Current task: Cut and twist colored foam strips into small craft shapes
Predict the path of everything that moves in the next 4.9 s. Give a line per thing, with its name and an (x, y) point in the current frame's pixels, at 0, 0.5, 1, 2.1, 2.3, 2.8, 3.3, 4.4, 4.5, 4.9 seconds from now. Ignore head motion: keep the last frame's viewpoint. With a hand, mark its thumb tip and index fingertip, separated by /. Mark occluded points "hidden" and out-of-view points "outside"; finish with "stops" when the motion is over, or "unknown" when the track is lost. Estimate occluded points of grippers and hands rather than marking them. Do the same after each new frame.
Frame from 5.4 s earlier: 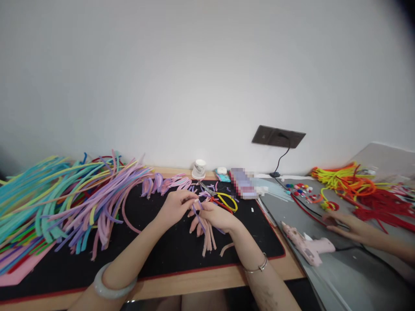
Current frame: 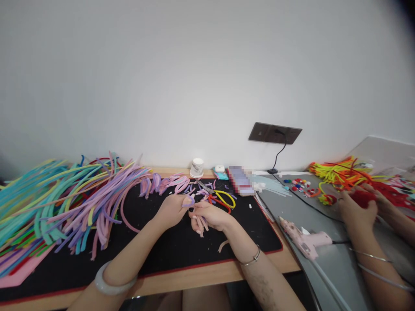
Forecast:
pink and purple strip bundle: (193, 210) (192, 209) (191, 207) (189, 205) (188, 202) (188, 203) (190, 205) (185, 197) stops
left hand: (189, 199)/(186, 210) (195, 199)/(186, 211) (195, 198)/(186, 211) (194, 200)/(188, 213) (194, 197)/(186, 209) (193, 200)/(185, 209) (195, 199)/(186, 211) (193, 192)/(185, 201) (193, 192)/(184, 200) (195, 192)/(187, 200)

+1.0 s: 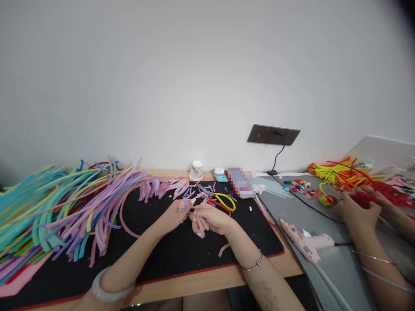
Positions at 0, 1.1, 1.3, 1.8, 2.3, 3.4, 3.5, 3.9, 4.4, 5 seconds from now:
pink and purple strip bundle: (191, 211) (189, 208) (188, 206) (188, 207) (190, 209) (184, 201) (182, 201) (185, 201) (185, 204) (188, 213)
left hand: (194, 202)/(186, 215) (193, 203)/(187, 217) (193, 201)/(186, 213) (192, 204)/(185, 213) (194, 203)/(186, 214) (192, 195)/(184, 204) (192, 196)/(183, 204) (194, 195)/(186, 204) (192, 195)/(184, 207) (194, 202)/(186, 219)
right hand: (194, 205)/(194, 221) (191, 212)/(190, 219) (193, 210)/(193, 215) (191, 211)/(193, 219) (194, 217)/(192, 217) (193, 210)/(191, 213) (193, 212)/(190, 213) (194, 207)/(191, 213) (192, 206)/(189, 215) (192, 209)/(194, 221)

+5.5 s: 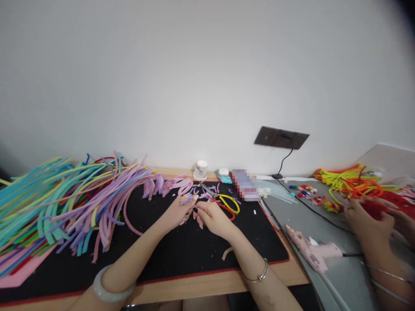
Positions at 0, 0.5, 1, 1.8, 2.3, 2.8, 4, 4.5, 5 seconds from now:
pink and purple strip bundle: (190, 203) (192, 206) (191, 211) (189, 208) (187, 208) (185, 202) (178, 188) (174, 189) (167, 185)
left hand: (199, 196)/(189, 207) (199, 197)/(189, 212) (201, 205)/(189, 220) (198, 203)/(187, 219) (197, 204)/(186, 220) (197, 198)/(185, 212) (187, 190)/(183, 190) (185, 188)/(180, 196) (177, 183)/(175, 186)
right hand: (198, 211)/(196, 219) (197, 206)/(193, 218) (198, 215)/(196, 223) (196, 206)/(191, 220) (197, 210)/(199, 224) (195, 212)/(196, 221) (226, 203)/(228, 204) unknown

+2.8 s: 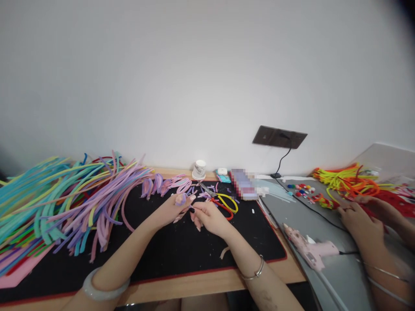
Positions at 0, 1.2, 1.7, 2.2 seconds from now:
pink and purple strip bundle: (184, 201) (176, 188) (172, 189) (165, 185)
left hand: (195, 197)/(183, 211) (186, 190)/(181, 190) (184, 187)/(178, 196) (175, 182)/(173, 186)
right hand: (193, 211)/(194, 221) (225, 203)/(227, 203) unknown

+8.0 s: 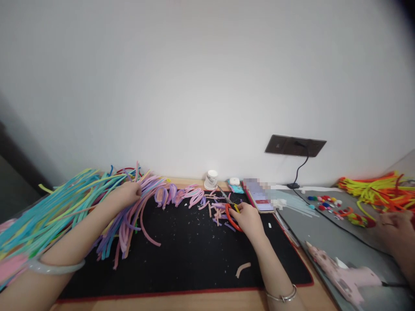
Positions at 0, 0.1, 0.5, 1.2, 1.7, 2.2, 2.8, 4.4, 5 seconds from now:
red and yellow scissors: (230, 207) (230, 207) (229, 208) (229, 208) (229, 210) (236, 215) stops
blue fuzzy strip: hidden hidden hidden (143, 179) (130, 170) (166, 193) (220, 220) (239, 221) (221, 221)
blue fuzzy strip: hidden hidden hidden hidden hidden hidden hidden (95, 132) (203, 232)
right hand: (231, 209)/(236, 212) (231, 209)/(235, 212) (231, 209)/(235, 212) (231, 209)/(236, 212) (232, 214)/(236, 215) (228, 202)/(226, 204) (224, 202)/(222, 211) (237, 198)/(236, 207) (223, 205)/(222, 206)

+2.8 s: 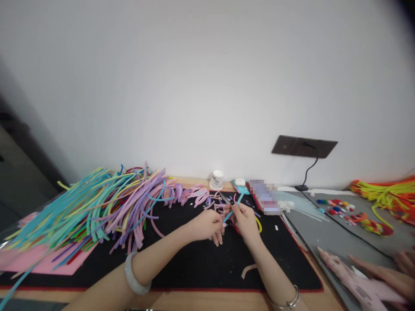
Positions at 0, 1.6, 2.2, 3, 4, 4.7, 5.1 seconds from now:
blue fuzzy strip: (225, 220) (244, 223) (226, 222) (214, 234) (202, 251) (204, 245) (201, 245)
blue fuzzy strip: hidden (108, 133) (208, 231) (211, 235) (200, 250) (202, 244) (200, 244)
left hand: (229, 225)/(222, 231) (111, 128)/(112, 137) (223, 211)/(221, 219) (229, 223)/(223, 233) (230, 221)/(224, 232) (228, 223)/(224, 234) (227, 225)/(224, 237)
right hand: (230, 203)/(228, 211) (243, 199)/(242, 208) (229, 206)/(227, 207) (233, 202)/(235, 207) (224, 208)/(225, 211) (231, 203)/(233, 210) (230, 204)/(233, 212)

